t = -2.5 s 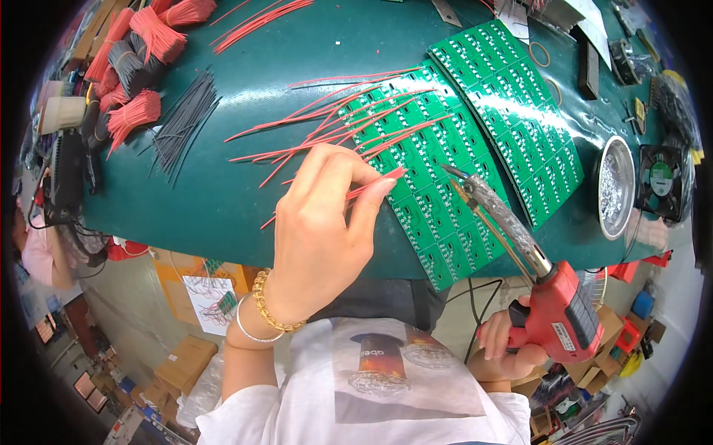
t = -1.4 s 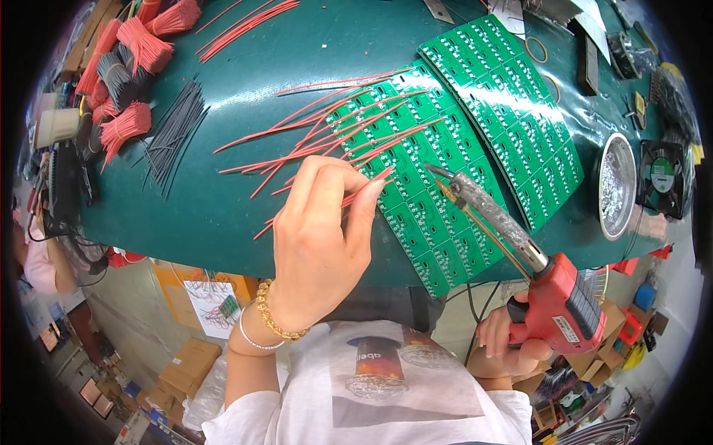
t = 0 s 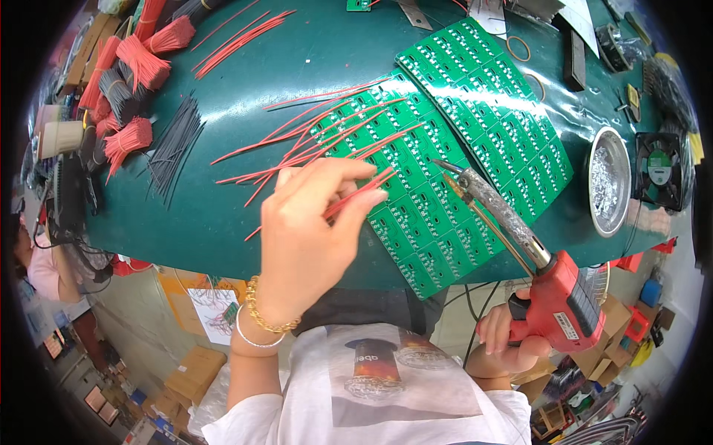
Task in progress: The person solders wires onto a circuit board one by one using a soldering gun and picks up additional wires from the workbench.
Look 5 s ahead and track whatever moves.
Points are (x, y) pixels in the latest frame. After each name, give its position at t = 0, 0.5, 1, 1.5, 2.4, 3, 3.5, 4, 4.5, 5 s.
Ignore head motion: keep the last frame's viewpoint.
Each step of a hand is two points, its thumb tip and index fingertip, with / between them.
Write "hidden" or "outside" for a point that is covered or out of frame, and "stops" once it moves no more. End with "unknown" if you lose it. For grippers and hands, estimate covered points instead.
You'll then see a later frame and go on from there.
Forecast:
red soldering gun: (554, 280) (558, 272) (535, 276) (554, 271) (542, 268) (558, 278) (518, 326) (521, 328) (540, 321) (523, 318)
small bunch of red wires: (340, 202) (376, 175) (376, 180) (372, 181) (395, 163) (376, 162) (327, 244) (336, 243) (357, 223) (356, 234)
left hand: (374, 190)/(362, 184) (390, 173)/(381, 172) (389, 171)/(381, 174) (386, 171)/(378, 172) (412, 153)/(398, 157) (394, 148)/(384, 149) (345, 235)/(342, 235) (355, 233)/(348, 236) (348, 234)/(347, 222) (373, 225)/(370, 229)
right hand: (546, 357)/(515, 281) (551, 348)/(520, 275) (523, 345)/(505, 277) (548, 342)/(520, 271) (529, 334)/(513, 273) (545, 352)/(522, 278) (515, 396)/(495, 313) (497, 397)/(485, 329) (519, 395)/(497, 314) (507, 383)/(492, 328)

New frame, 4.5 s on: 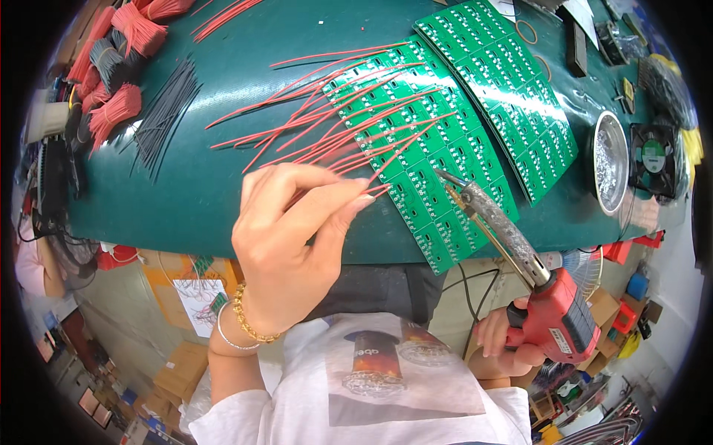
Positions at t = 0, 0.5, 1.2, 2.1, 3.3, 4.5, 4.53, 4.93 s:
red soldering gun: (550, 297) (533, 295) (549, 279) (557, 272) (546, 281) (552, 275) (550, 275) (566, 282)
small bunch of red wires: (227, 16) (227, 16) (227, 16) outside (382, 185) (403, 170) (402, 170) (408, 168)
left hand: (357, 205)/(358, 189) (382, 195)/(380, 198) (343, 151)/(337, 137) outside (408, 173)/(390, 182) (423, 160)/(412, 166) stops
right hand: (535, 373)/(506, 291) (522, 362)/(500, 307) (540, 346)/(512, 277) (540, 332)/(525, 275) (544, 360)/(514, 280) (553, 345)/(522, 275) (552, 344)/(518, 276) (557, 350)/(528, 281)

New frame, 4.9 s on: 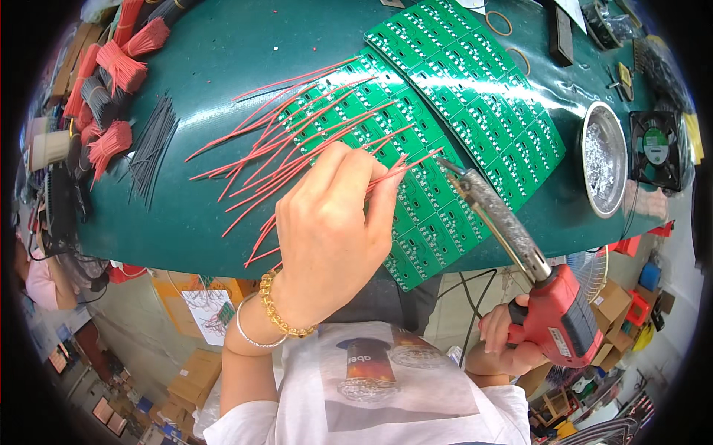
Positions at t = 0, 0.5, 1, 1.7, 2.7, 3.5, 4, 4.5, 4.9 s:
red soldering gun: (553, 293) (561, 282) (541, 270) (552, 281) (508, 323) (524, 325) (529, 326) (524, 326) (541, 318)
small bunch of red wires: (370, 187) (352, 188) (393, 172) (397, 170) (314, 263) (298, 267) (325, 258) (330, 253) (336, 254)
left hand: (389, 177)/(375, 184) (381, 158)/(373, 168) (410, 160)/(393, 168) (412, 155)/(395, 162) (346, 236)/(342, 241) (330, 244)/(323, 250) (366, 232)/(354, 235) (367, 228)/(354, 234) (362, 222)/(355, 223)
right hand: (541, 365)/(513, 291) (550, 351)/(526, 279) (535, 344)/(511, 276) (539, 351)/(521, 278) (497, 398)/(476, 322) (511, 396)/(491, 317) (514, 398)/(492, 317) (506, 393)/(491, 318) (527, 391)/(509, 315)

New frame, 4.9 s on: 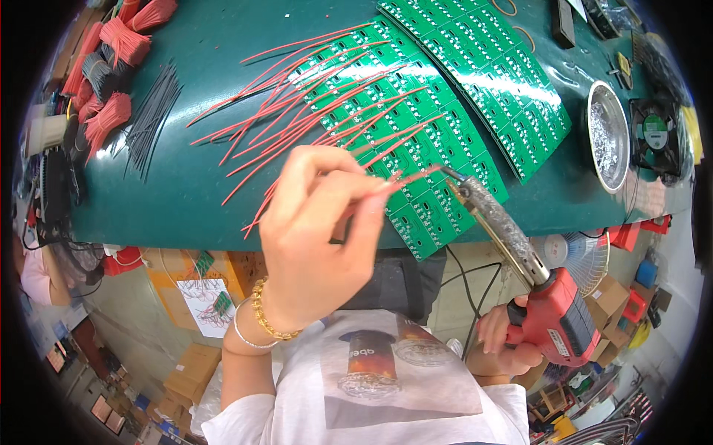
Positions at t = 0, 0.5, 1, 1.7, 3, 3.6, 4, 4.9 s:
red soldering gun: (553, 297) (529, 293) (553, 288) (537, 286) (552, 275) (565, 270) (571, 253) (577, 249)
small bunch of red wires: (350, 208) (367, 199) (373, 199) (401, 174) (414, 185) hidden hidden hidden
left hand: (372, 186)/(366, 186) (391, 183)/(384, 182) (393, 189)/(391, 187) (417, 168)/(410, 163) (423, 166)/(424, 175) (425, 164)/(420, 173) (142, 36)/(134, 33) (128, 142)/(127, 135)
right hand: (541, 374)/(520, 295) (511, 319)/(502, 324) (535, 357)/(522, 278) (510, 337)/(509, 302) (549, 341)/(520, 278) (560, 332)/(532, 263) (559, 316)/(544, 255) (561, 307)/(550, 251)

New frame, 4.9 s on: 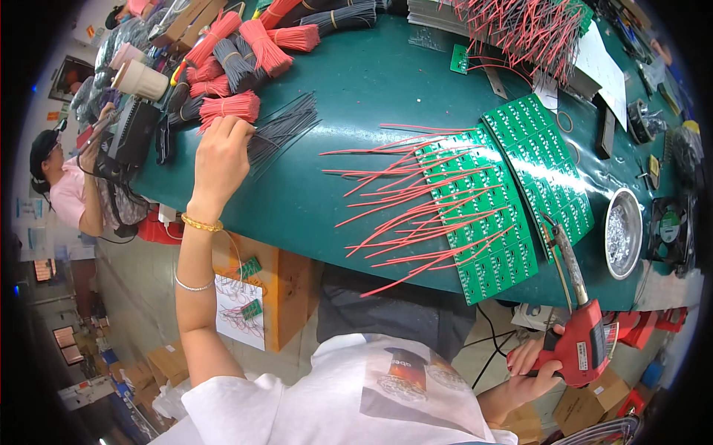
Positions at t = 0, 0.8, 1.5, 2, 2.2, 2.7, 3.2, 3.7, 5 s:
red soldering gun: (583, 322) (594, 341) (558, 328) (557, 302) (565, 301) (579, 271) (567, 262) (539, 252) (576, 253)
thick bundle of red wires: (230, 108) (201, 83) (503, 299) (538, 295) (540, 290) (530, 256) (541, 253) hidden (477, 273)
tan rubber band: hidden hidden (490, 296) (517, 297) (525, 297) (522, 252) hidden hidden hidden
left hand: (246, 138)/(249, 131) (193, 101)/(188, 80) (505, 338)/(520, 283) (516, 334)/(535, 275) (516, 332)/(527, 294) (522, 298)/(524, 256) (524, 301)/(544, 231) (500, 303)/(524, 264) (466, 321)/(489, 286)
right hand: (562, 364)/(562, 322) (562, 381)/(568, 330) (501, 319)/(516, 307) (513, 316)/(552, 311) (526, 311)/(553, 307) (524, 282)/(543, 276) (531, 288)/(576, 276) (497, 292)/(558, 279) (534, 301)/(565, 270)

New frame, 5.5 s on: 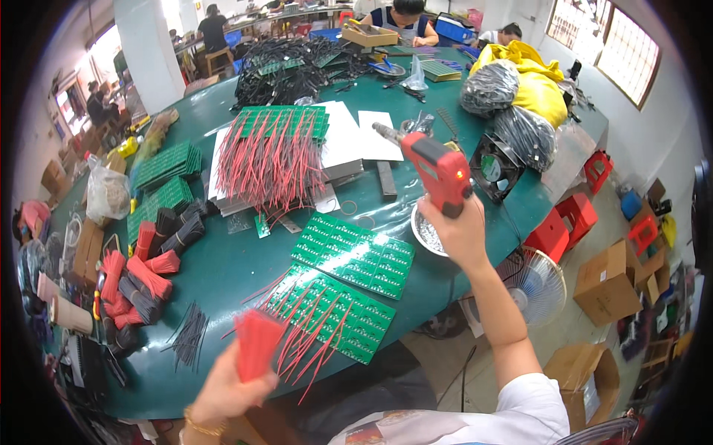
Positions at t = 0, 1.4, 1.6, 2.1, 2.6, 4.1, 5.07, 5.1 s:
red soldering gun: (430, 159) (513, 232) (509, 248) (509, 253) (492, 240) (486, 285) (475, 358) (478, 360)
thick bundle of red wires: (256, 350) (209, 260) (209, 261) (211, 272) stops
loose bunch of black wires: (189, 335) (189, 335) (189, 335) (189, 335) (186, 329) hidden (206, 332) (206, 332)
left hand: (274, 378)/(265, 340) (229, 286)/(229, 270) (227, 283)/(228, 273) (188, 292)/(183, 280) (200, 332)/(186, 317) (213, 274)/(212, 273) (338, 369)/(333, 369) (338, 369)/(333, 369)
right hand: (423, 202)/(434, 183) (490, 278)/(498, 244) (485, 297)/(491, 261) (491, 298)/(494, 266) (476, 282)/(479, 254) (477, 325)/(469, 297) (466, 391)/(477, 393) (464, 395)/(478, 394)

